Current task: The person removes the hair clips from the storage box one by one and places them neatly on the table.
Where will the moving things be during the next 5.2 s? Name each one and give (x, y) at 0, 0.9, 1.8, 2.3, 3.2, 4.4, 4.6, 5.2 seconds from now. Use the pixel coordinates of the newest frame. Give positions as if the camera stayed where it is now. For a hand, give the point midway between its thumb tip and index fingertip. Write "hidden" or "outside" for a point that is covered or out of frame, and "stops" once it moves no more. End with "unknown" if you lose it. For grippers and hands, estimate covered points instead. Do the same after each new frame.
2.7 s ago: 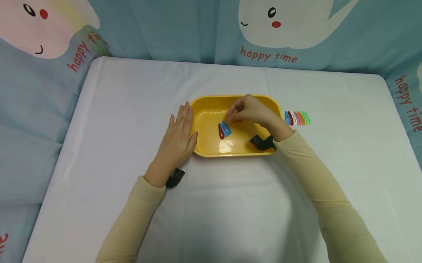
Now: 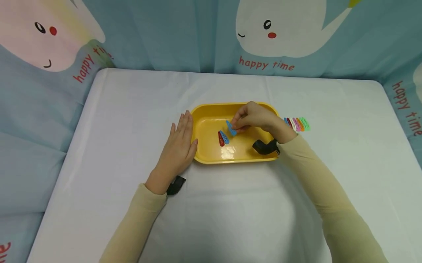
blue hair clip: (231, 128) (249, 129) (275, 126) (279, 126) (283, 124) (315, 119) (314, 122) (311, 123)
right hand: (229, 126) (249, 127) (276, 126) (279, 126) (284, 123) (314, 119) stops

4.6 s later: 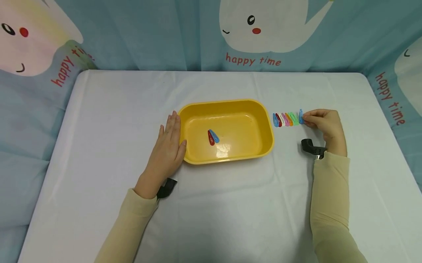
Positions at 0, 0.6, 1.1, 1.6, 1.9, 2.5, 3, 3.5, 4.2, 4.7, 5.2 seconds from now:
right hand: (301, 117) (300, 116) (299, 116) (303, 115) (305, 113) (303, 110) (300, 108) (291, 109) (271, 113) (256, 113) (235, 119)

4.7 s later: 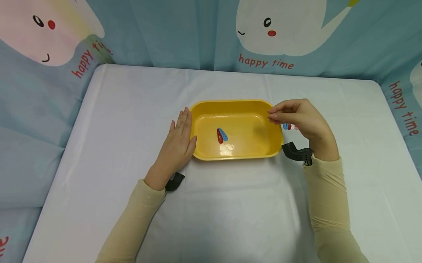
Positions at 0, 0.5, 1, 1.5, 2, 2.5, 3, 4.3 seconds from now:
right hand: (267, 114) (246, 118) (228, 121) (221, 130) stops

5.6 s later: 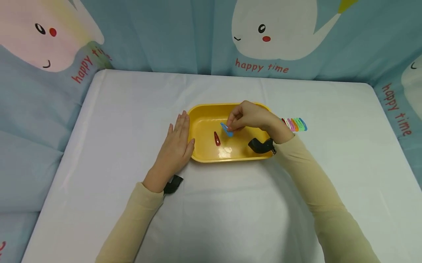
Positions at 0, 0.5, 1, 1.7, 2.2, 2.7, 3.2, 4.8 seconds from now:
blue hair clip: (227, 130) (238, 128) (247, 127) (266, 126) (275, 128) (280, 131) (284, 133) (310, 124)
right hand: (225, 128) (237, 126) (246, 125) (266, 126) (276, 127) (281, 131) (284, 134) (311, 121)

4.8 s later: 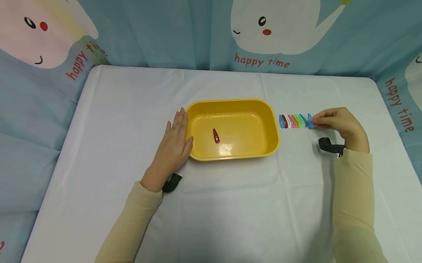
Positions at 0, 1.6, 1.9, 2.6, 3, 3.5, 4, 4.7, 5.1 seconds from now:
right hand: (312, 118) (307, 116) (307, 110) (273, 111) (255, 116) (233, 121) (216, 129) (212, 133) (213, 135)

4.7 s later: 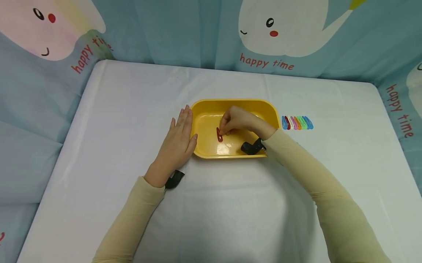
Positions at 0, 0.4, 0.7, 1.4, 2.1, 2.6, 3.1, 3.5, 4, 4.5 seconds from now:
red hair clip: (220, 134) (220, 134) (222, 134) (223, 129) (232, 123) (242, 120) (258, 121) (264, 121) (276, 121) (283, 124)
right hand: (216, 132) (217, 134) (217, 133) (219, 128) (230, 121) (240, 118) (256, 117) (263, 118) (273, 119) (281, 121)

